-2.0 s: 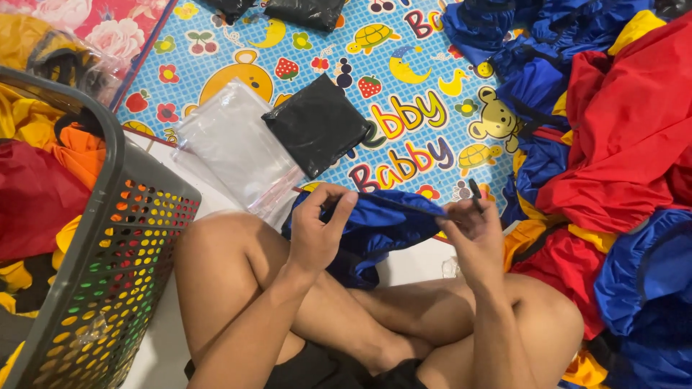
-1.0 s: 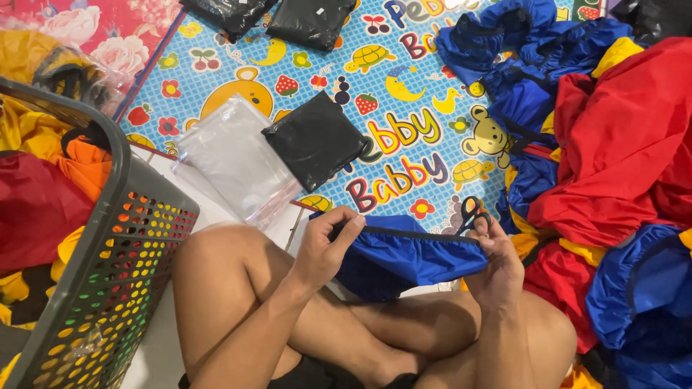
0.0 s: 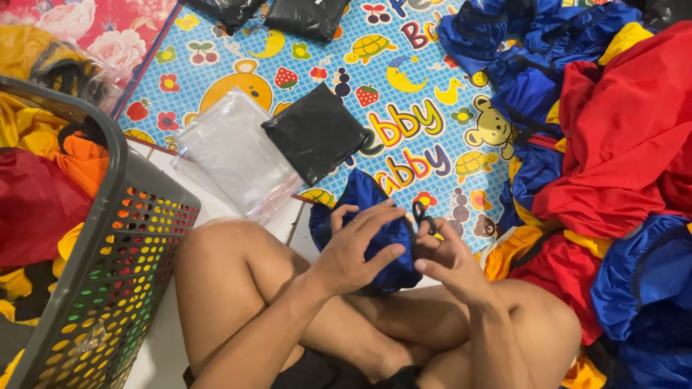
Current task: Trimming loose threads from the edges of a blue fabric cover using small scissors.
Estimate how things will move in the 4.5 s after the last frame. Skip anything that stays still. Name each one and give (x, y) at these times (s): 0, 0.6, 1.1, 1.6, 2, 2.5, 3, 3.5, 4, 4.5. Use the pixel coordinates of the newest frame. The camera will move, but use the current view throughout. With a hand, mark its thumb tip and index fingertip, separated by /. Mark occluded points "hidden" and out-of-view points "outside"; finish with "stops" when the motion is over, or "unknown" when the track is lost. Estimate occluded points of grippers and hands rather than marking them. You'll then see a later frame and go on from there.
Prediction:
blue fabric cover with black elastic edge: (368, 227) (380, 241) (400, 252) (398, 249) (399, 249) (410, 238) (419, 239) (410, 241) (372, 227) (384, 253)
small black-handled scissors: (422, 223) (455, 205) (469, 210) (473, 210) (478, 210) (517, 210) (536, 213) (492, 212) (425, 213) (429, 210)
left hand: (404, 248)/(404, 213) (369, 213)/(357, 217) (363, 212)/(362, 218) (354, 205)/(365, 224) (364, 208)/(364, 231) (343, 180)/(347, 207) (334, 190)/(343, 206) (358, 199)/(355, 228) (402, 245)/(404, 220) (388, 241)/(384, 242)
right hand: (416, 269)/(421, 234) (413, 240)/(440, 213) (472, 224)/(475, 220) (487, 222)/(479, 216) (481, 223)/(484, 218) (513, 223)/(523, 219) (535, 233)/(543, 224) (491, 227)/(497, 221) (417, 261)/(413, 217) (413, 234)/(416, 216)

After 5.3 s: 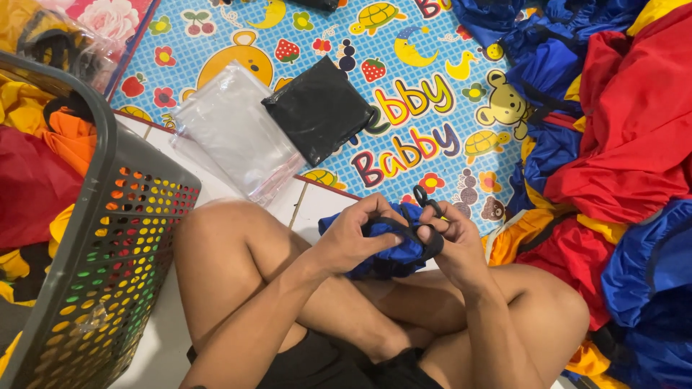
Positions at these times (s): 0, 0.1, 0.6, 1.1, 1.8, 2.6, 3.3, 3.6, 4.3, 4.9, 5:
blue fabric cover with black elastic edge: (389, 242) (389, 243) (389, 245) (389, 240) (385, 239) (385, 229) (421, 245) (421, 242) (416, 239) (380, 224) (378, 226)
small black-handled scissors: (426, 204) (423, 206) (421, 207) (430, 201) (445, 194) (434, 198) (504, 194) (508, 193) (514, 193) (439, 199) (433, 199)
left hand: (401, 239)/(384, 230) (403, 240)/(382, 233) (403, 243)/(384, 234) (403, 247)/(399, 210) (402, 234)/(405, 211) (388, 235)/(393, 229) (397, 240)/(381, 229) (396, 235)/(382, 227) (377, 207)/(364, 206) (417, 248)/(409, 208) (412, 238)/(391, 223)
right hand: (420, 229)/(426, 219) (420, 231)/(425, 221) (422, 233)/(424, 222) (430, 226)/(432, 215) (418, 236)/(434, 207) (400, 236)/(417, 214) (487, 220)/(499, 207) (500, 216)/(505, 207) (514, 213)/(509, 208) (426, 241)/(430, 210) (416, 242)/(423, 209)

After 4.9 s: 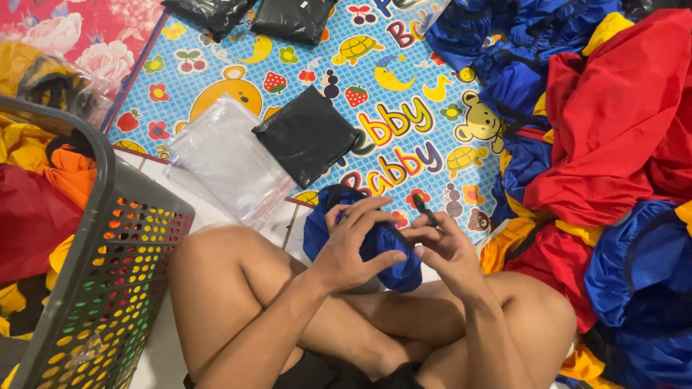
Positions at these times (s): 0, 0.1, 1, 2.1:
blue fabric cover with black elastic edge: (370, 240) (368, 241) (380, 244) (388, 221)
small black-handled scissors: (425, 213) (419, 213) (461, 199) (476, 218)
left hand: (405, 260)/(396, 222) (400, 251)/(380, 238) (352, 202)/(343, 216) (333, 193)/(336, 214)
right hand: (415, 253)/(417, 223) (406, 255)/(410, 223) (443, 229)/(449, 206) (459, 207)/(454, 219)

